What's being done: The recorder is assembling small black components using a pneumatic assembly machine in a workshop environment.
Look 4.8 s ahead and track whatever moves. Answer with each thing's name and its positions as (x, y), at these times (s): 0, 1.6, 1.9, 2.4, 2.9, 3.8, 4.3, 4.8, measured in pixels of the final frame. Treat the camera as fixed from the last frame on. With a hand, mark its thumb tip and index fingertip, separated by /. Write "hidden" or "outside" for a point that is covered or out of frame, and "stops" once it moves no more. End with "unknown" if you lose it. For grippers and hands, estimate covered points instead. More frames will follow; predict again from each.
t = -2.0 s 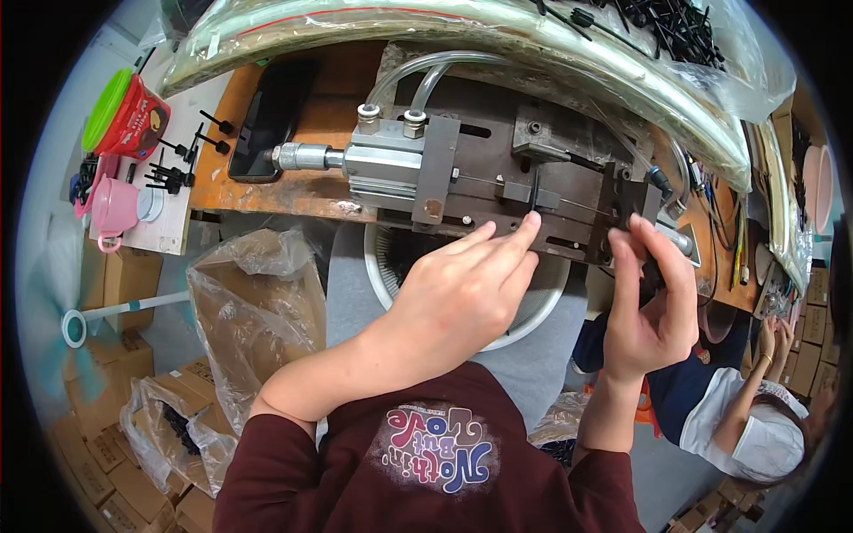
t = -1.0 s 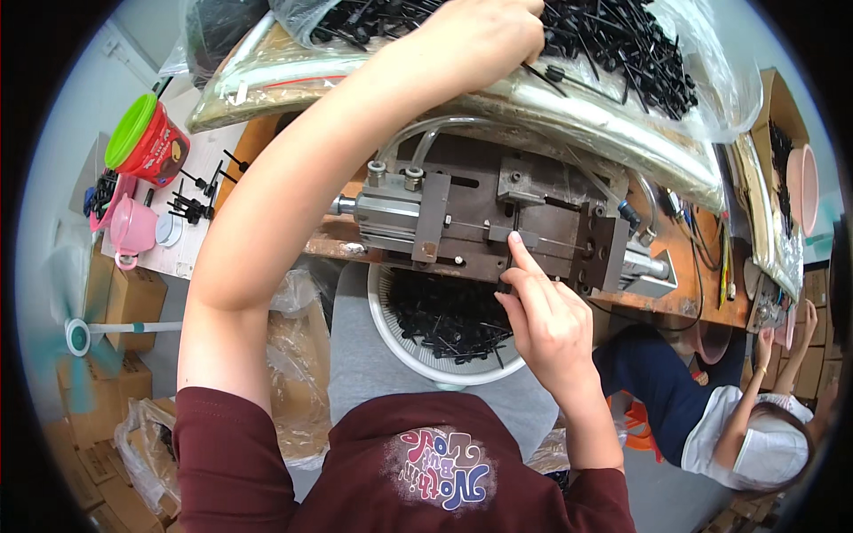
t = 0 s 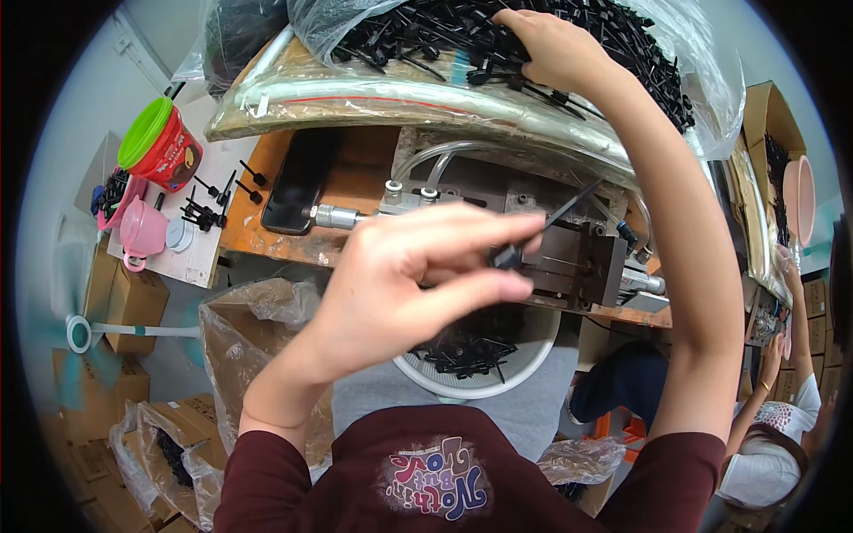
black plastic stem component: hidden (576, 195) (542, 238) (522, 258) (521, 249) hidden hidden hidden
black plastic stem component: hidden (635, 144) (688, 83) (619, 88) (653, 195) (518, 256) (514, 269) hidden
left hand: (496, 282)/(528, 220) (546, 232)/(556, 174) (529, 295)/(538, 262) (507, 327)/(510, 308) (502, 314)/(509, 296) (505, 84)/(500, 68) (524, 109)/(506, 102) (504, 321)/(509, 297)
right hand: (522, 60)/(509, 35) (611, 139)/(597, 138) (654, 83)/(654, 76) (616, 95)/(614, 80) (661, 217)/(659, 180) (509, 313)/(518, 298) (570, 183)/(584, 163) (591, 105)/(586, 76)

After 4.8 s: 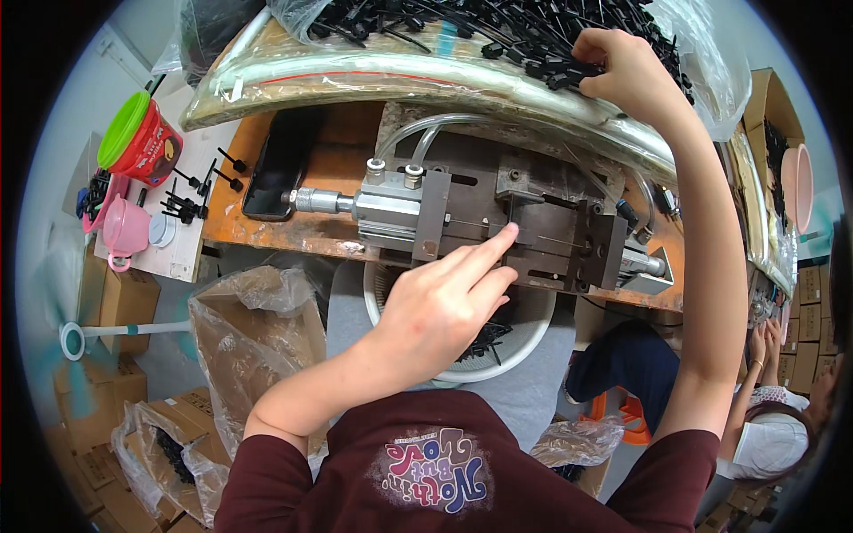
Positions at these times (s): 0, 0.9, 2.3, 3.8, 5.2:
bunch of black stem components: (586, 67) (633, 110) (619, 191) (634, 252) (597, 278)
left hand: (499, 305)/(504, 280) (537, 278)/(543, 228) (510, 301)/(514, 272) (502, 315)/(514, 287) (500, 299)/(504, 278)
right hand: (588, 79)/(582, 49) (618, 89)/(606, 101) (615, 177)/(608, 142) (610, 243)/(609, 220) (570, 306)/(607, 253)

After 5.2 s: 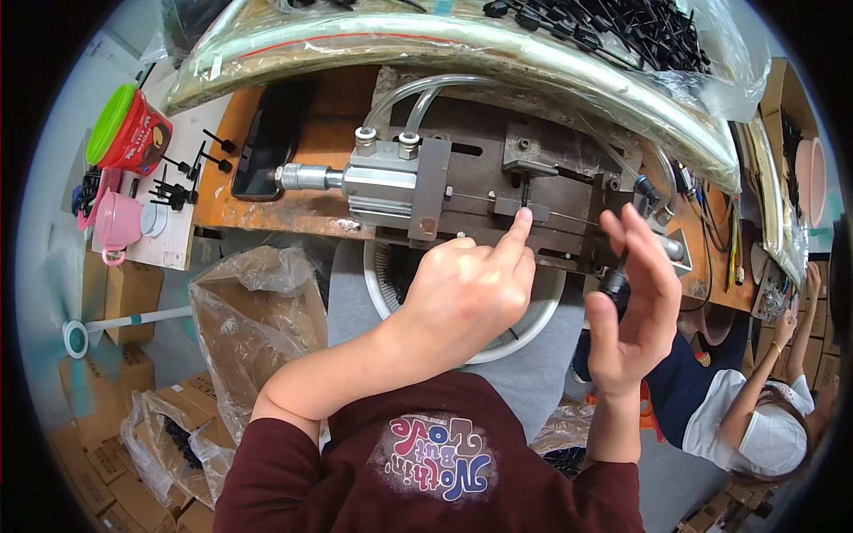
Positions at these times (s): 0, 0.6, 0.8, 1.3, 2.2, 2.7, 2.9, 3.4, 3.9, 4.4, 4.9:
bunch of black stem components: (621, 266) (523, 216) (523, 214) (524, 233) hidden hidden hidden hidden hidden hidden hidden
black plastic stem component: hidden hidden (555, 28) (567, 99) (523, 207) (523, 209) (522, 202) (517, 232) hidden hidden hidden
black plastic stem component: hidden hidden hidden hidden (618, 194) (659, 246) (640, 272) (569, 307) (540, 351) (524, 391) (531, 357)
thin metal pin: hidden hidden hidden hidden hidden hidden hidden hidden hidden (627, 295) (559, 320)
left hand: (507, 280)/(512, 257) (533, 4)/(535, 4) (532, 13)/(533, 11) (554, 150)/(556, 113) (515, 283)/(529, 250) (505, 288)/(513, 264) (504, 281)/(513, 256) (531, 368)/(553, 335) (505, 400)/(521, 372) (496, 428)/(513, 411) (495, 400)/(511, 384)
right hand: (584, 292)/(627, 234) (513, 277)/(518, 261) (514, 273)/(519, 258) (643, 103)/(647, 80) (635, 205)/(631, 164) (646, 241)/(656, 205) (628, 273)/(642, 226) (569, 298)/(582, 250) (580, 306)/(553, 287) (621, 287)/(589, 292) (588, 289)/(555, 302)

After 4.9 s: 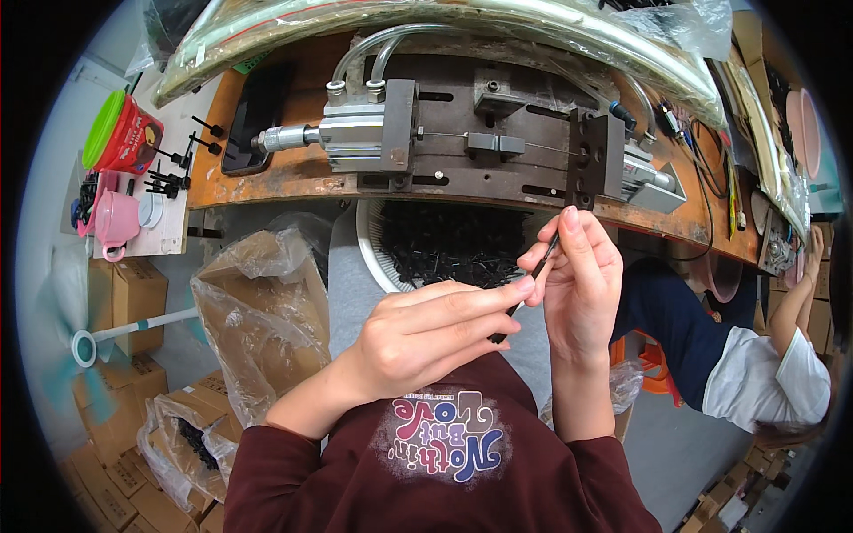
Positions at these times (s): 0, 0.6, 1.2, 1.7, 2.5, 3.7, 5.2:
black plastic stem component: (524, 290) (515, 286) (517, 259) (520, 214) (501, 142) (498, 149) (169, 198)
black plastic stem component: hidden hidden hidden hidden outside (568, 153) (544, 193)
left hand: (492, 344)/(505, 320) (484, 340)/(500, 311) (483, 308)/(502, 282) (484, 292)/(495, 262) (493, 215)/(498, 193) (493, 231)/(496, 202) (166, 198)/(157, 199)
right hand: (575, 212)/(542, 231) (550, 222)/(525, 235) (527, 218)/(537, 198) (530, 186)/(528, 180) outside (559, 197)/(570, 157) (544, 207)/(539, 186)

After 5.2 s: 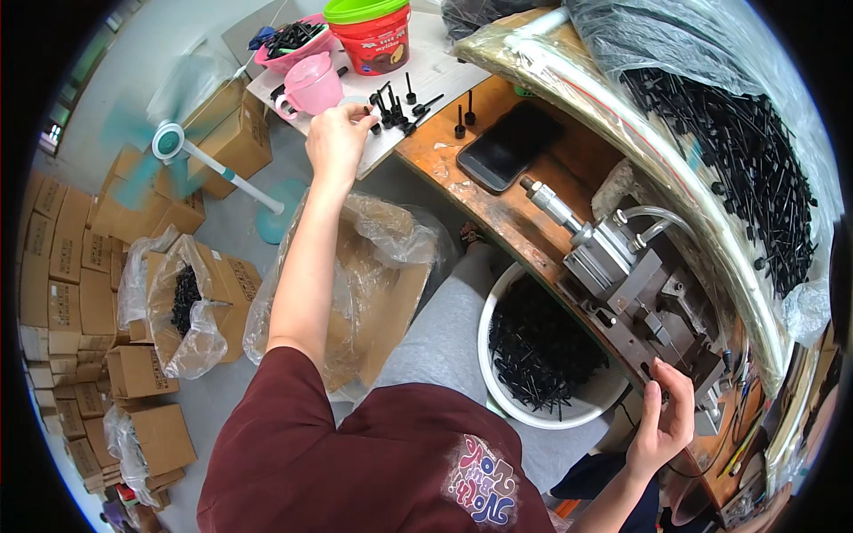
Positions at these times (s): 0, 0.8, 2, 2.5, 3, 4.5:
black plastic stem component: (656, 377) hidden (650, 328) hidden hidden hidden
black plastic stem component: hidden hidden (744, 208) (698, 292) (652, 326) hidden
bunch of black stem components: hidden hidden hidden hidden (748, 236) (720, 298)
left hand: (373, 118)/(362, 109) (677, 238)/(706, 223) (737, 199)/(741, 189) (650, 342)/(688, 326) (605, 373)/(623, 361) (692, 319)/(720, 271)
right hand: (648, 385)/(657, 371) (737, 212)/(738, 191) (616, 368)/(633, 362) (751, 234)/(763, 223) (745, 220)/(751, 205) (742, 302)/(747, 270)

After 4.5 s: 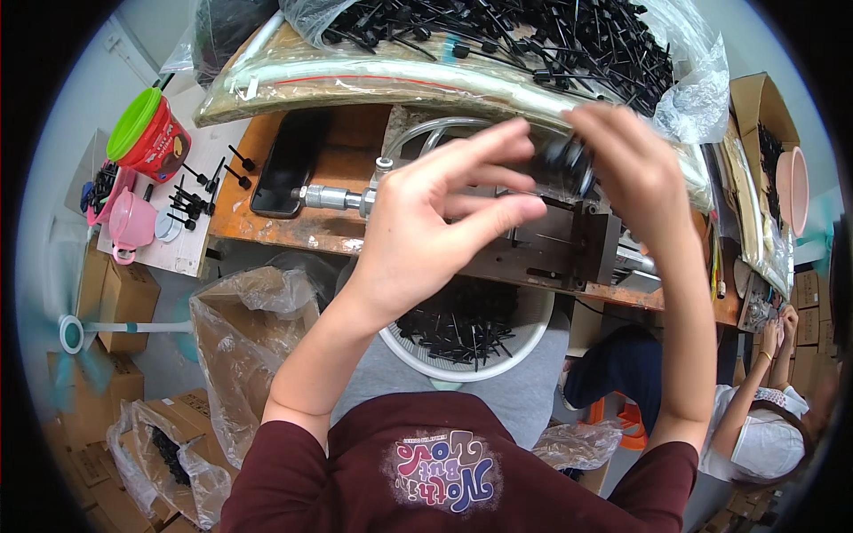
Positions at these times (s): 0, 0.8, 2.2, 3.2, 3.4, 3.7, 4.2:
bunch of black stem components: (566, 160) (601, 277) (505, 261) hidden hidden hidden hidden
black plastic stem component: hidden hidden hidden (517, 194) (516, 223) (514, 231) (513, 224)
bunch of black stem components: hidden hidden hidden (566, 62) (552, 60) (554, 65) (573, 42)
left hand: (523, 207)/(525, 137) (496, 295)/(505, 274) (490, 86)/(483, 71) (516, 265)/(521, 227) (510, 299)/(517, 271) (503, 306)/(508, 286) (500, 294)/(504, 274)
right hand: (595, 147)/(574, 112) (594, 247)/(596, 224) (513, 305)/(530, 291) (587, 69)/(584, 33) (561, 70)/(534, 32) (576, 72)/(550, 55) (576, 53)/(582, 41)

